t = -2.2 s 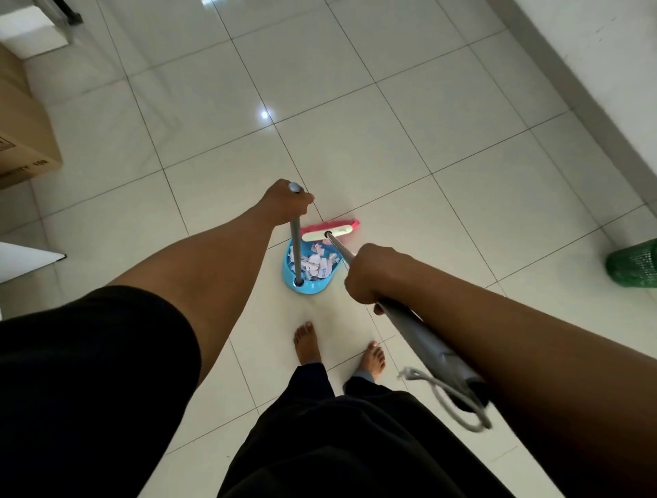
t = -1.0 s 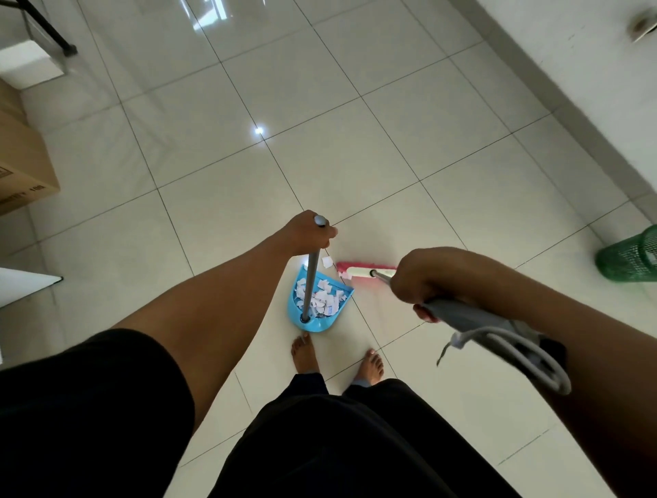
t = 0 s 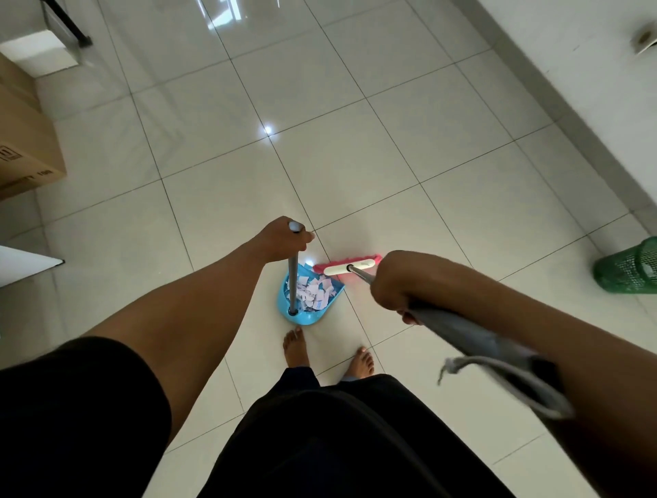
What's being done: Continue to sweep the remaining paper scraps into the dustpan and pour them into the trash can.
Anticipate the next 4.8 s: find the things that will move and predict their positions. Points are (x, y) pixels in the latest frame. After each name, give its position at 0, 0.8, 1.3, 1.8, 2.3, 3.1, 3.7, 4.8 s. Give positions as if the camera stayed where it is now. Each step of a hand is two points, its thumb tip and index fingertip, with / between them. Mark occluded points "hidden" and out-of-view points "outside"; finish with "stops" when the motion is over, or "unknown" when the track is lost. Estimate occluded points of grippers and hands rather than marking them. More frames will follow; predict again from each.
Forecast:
blue long-handled dustpan: (305, 300) (312, 321) (309, 321) (314, 321) (315, 320) (317, 329) (313, 346) (396, 304)
pink broom with grey handle: (350, 267) (348, 265) (349, 256) (368, 252) (368, 280) (376, 310) (379, 322) (501, 368)
pile of white paper scraps: (313, 293) (320, 315) (317, 313) (322, 313) (321, 313) (326, 323) (319, 338) (403, 298)
small white paper scrap: (318, 260) (321, 276) (328, 272) (336, 267) (328, 278) hidden hidden hidden
left hand: (310, 234)/(300, 249) (306, 246)/(300, 265) (303, 247)/(297, 265) (316, 243)/(310, 260) (330, 229)/(323, 243) (325, 246)/(314, 262) (266, 333)/(283, 334) (359, 284)/(361, 293)
right hand: (384, 298)/(388, 304) (402, 306)/(403, 306) (394, 336)/(385, 310) (419, 283)/(420, 280) (389, 328)/(390, 332) (439, 358)/(437, 355) (442, 343)/(448, 359) (582, 408)/(578, 431)

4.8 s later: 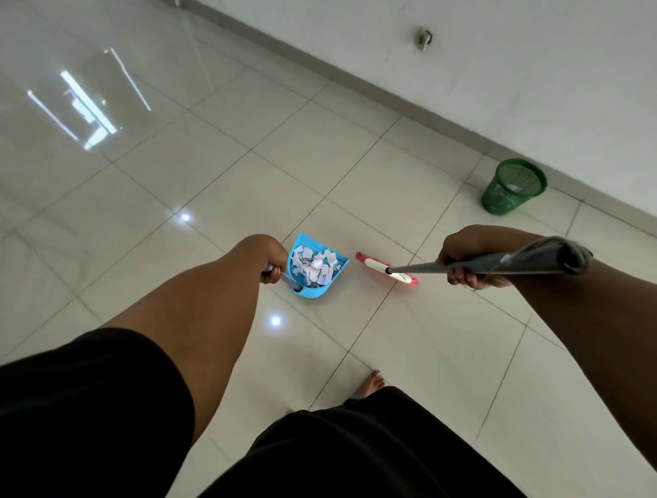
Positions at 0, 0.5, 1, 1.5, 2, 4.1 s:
blue long-handled dustpan: (311, 273) (419, 202) (525, 132) (582, 100) (643, 79) (644, 79)
pink broom with grey handle: (388, 270) (524, 206) (625, 127) outside outside outside
pile of white paper scraps: (314, 266) (425, 196) (534, 128) (590, 100) (651, 80) (637, 90)
right hand: (446, 267)/(448, 281) (581, 202)/(586, 207) outside outside outside outside

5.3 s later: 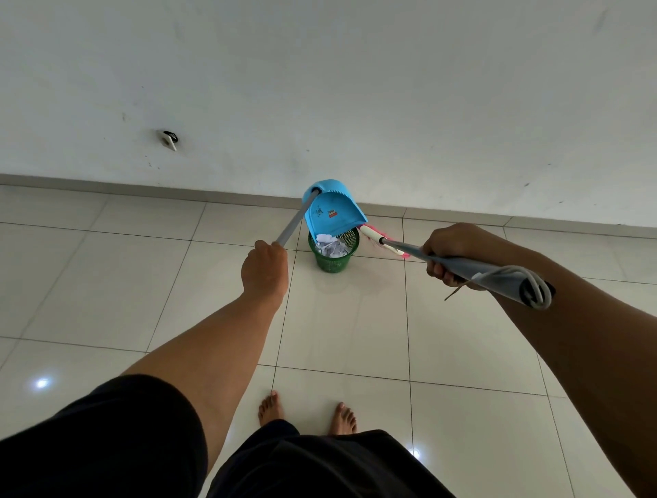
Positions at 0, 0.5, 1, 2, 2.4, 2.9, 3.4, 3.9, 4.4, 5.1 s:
blue long-handled dustpan: (330, 208) (333, 202) (341, 196) (452, 240) (491, 226) (513, 207) (555, 201) (563, 188) (544, 176) (530, 171)
pink broom with grey handle: (383, 240) (383, 239) (388, 226) (502, 264) (543, 238) (602, 198) (655, 201) (647, 185) (613, 181) (580, 190)
left hand: (277, 260)/(271, 248) (280, 251)/(273, 237) (296, 212)/(291, 199) (420, 194)/(420, 198) (471, 179)/(472, 179) (516, 158)/(520, 156) (553, 149)/(561, 143) (550, 149)/(554, 146) (533, 143)/(537, 142) (516, 135)/(517, 137)
right hand: (429, 252)/(429, 259) (427, 252)/(428, 258) (426, 223)/(424, 224) (518, 223)/(502, 226) (562, 187)/(553, 195) (640, 142)/(635, 142) outside outside (631, 102)/(626, 107) (617, 90)/(617, 100)

